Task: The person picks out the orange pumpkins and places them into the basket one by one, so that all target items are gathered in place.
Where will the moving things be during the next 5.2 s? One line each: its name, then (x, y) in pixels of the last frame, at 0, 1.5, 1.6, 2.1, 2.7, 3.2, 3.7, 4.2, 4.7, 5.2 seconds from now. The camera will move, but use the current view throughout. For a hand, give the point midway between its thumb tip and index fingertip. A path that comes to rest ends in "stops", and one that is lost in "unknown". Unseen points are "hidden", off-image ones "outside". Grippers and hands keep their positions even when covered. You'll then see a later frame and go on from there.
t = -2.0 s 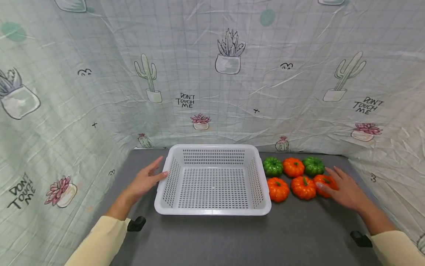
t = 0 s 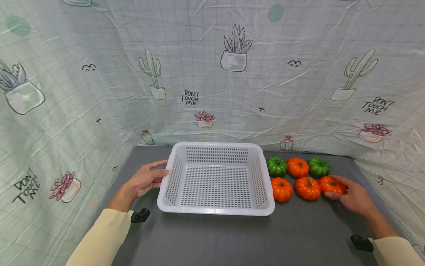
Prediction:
small orange pumpkin: (332, 187) (329, 180) (328, 179) (321, 176) (313, 173) (304, 172) (296, 170) (286, 167) (280, 166) (277, 165)
right hand: (328, 185) (326, 177) (325, 177) (318, 175) (310, 171) (302, 170) (294, 168) (285, 166) (279, 164) (276, 163)

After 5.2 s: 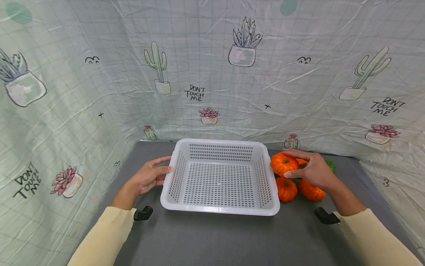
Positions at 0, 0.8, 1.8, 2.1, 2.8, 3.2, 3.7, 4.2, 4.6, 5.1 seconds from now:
small orange pumpkin: (284, 165) (271, 162) (255, 158) (249, 157) (236, 158) (228, 159) (216, 159) (208, 160) (204, 161) (201, 163)
right hand: (282, 163) (268, 161) (252, 157) (246, 156) (233, 157) (224, 159) (212, 160) (204, 161) (201, 161) (198, 164)

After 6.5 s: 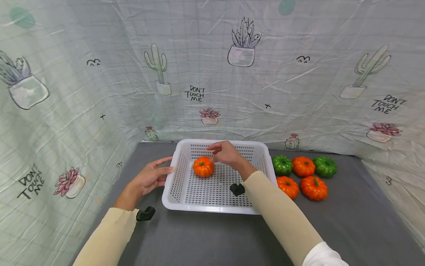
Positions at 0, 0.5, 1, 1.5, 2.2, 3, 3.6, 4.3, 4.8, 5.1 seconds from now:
right hand: (207, 156) (217, 147) (231, 144) (245, 144) (264, 148) (284, 151) (301, 160) (317, 175) (315, 182) (313, 185)

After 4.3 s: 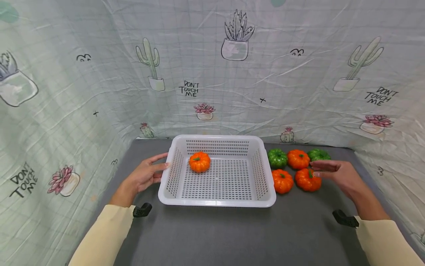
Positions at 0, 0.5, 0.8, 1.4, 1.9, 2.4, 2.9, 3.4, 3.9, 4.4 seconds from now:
small orange pumpkin: (308, 180) (308, 180) (307, 178) (309, 179) (307, 177) (301, 175) (293, 173) (283, 170) (276, 166) (265, 163)
right hand: (311, 168) (310, 176) (308, 179) (311, 180) (310, 177) (304, 174) (297, 172) (289, 169) (281, 167) (271, 164)

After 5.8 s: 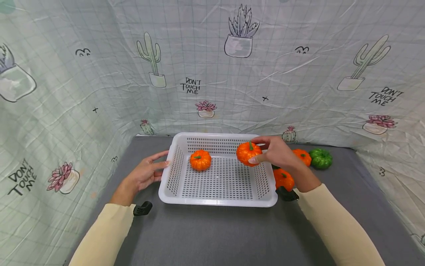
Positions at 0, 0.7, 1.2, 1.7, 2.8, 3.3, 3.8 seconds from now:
small orange pumpkin: (249, 154) (238, 152) (234, 153) (233, 154) (232, 156) (232, 158) (232, 161)
right hand: (248, 151) (237, 149) (233, 150) (232, 151) (232, 152) (232, 155) (231, 158)

